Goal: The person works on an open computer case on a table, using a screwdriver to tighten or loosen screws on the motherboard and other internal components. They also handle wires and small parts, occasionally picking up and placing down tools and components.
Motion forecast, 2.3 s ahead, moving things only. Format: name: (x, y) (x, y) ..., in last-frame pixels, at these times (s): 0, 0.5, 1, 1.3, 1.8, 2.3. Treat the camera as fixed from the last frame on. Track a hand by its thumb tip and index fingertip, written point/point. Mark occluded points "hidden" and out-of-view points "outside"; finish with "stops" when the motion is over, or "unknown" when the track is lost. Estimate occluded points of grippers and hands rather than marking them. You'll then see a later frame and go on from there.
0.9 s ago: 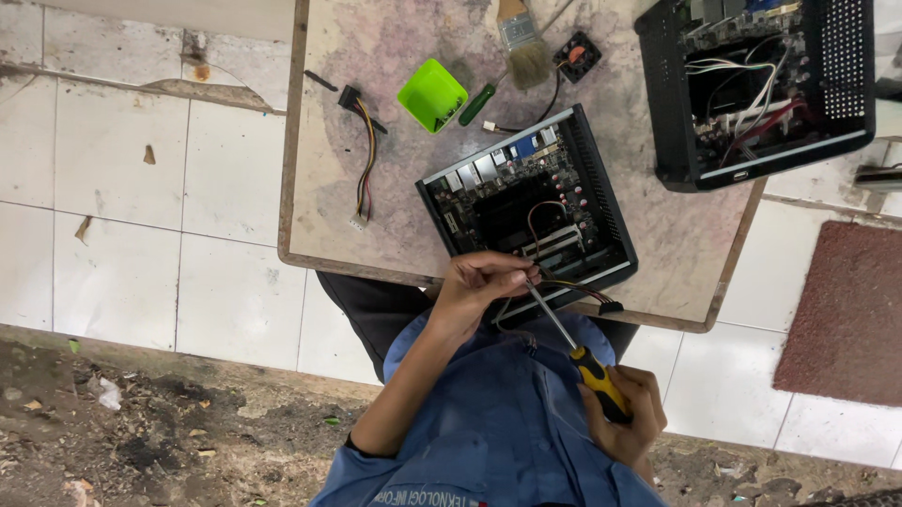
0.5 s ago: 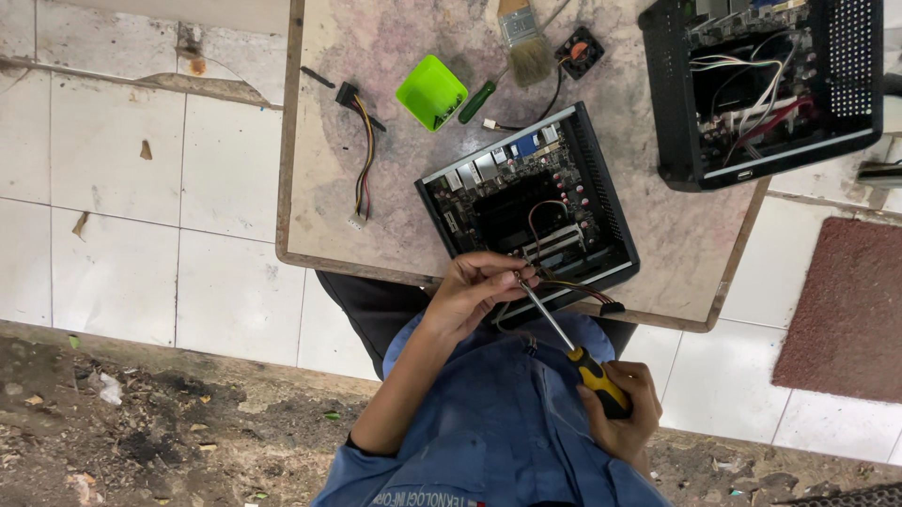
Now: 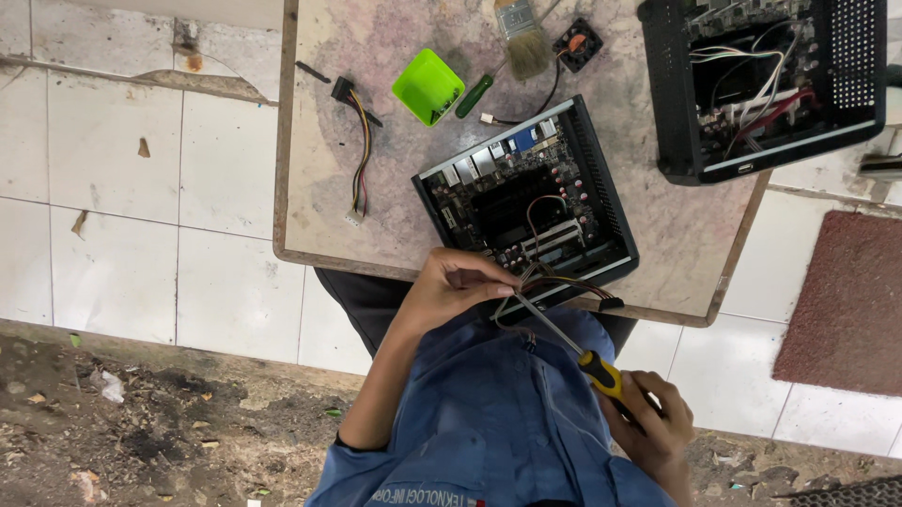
yellow and black screwdriver: (598, 370) (554, 359) (557, 347) (573, 347) (602, 325) (602, 324)
small silver screw: (514, 292) (531, 283) (545, 277) (552, 273) (604, 240) (604, 242)
left hand: (513, 292)/(519, 280) (512, 292)/(520, 283) (519, 291)/(535, 265) (489, 235)/(464, 195) (464, 185)/(458, 158) (465, 185)/(458, 161)
right hand: (599, 392)/(621, 378) (566, 369)/(550, 352) (559, 356)/(555, 340) (571, 358)/(566, 338) (596, 335)/(596, 319) (596, 338)/(592, 330)

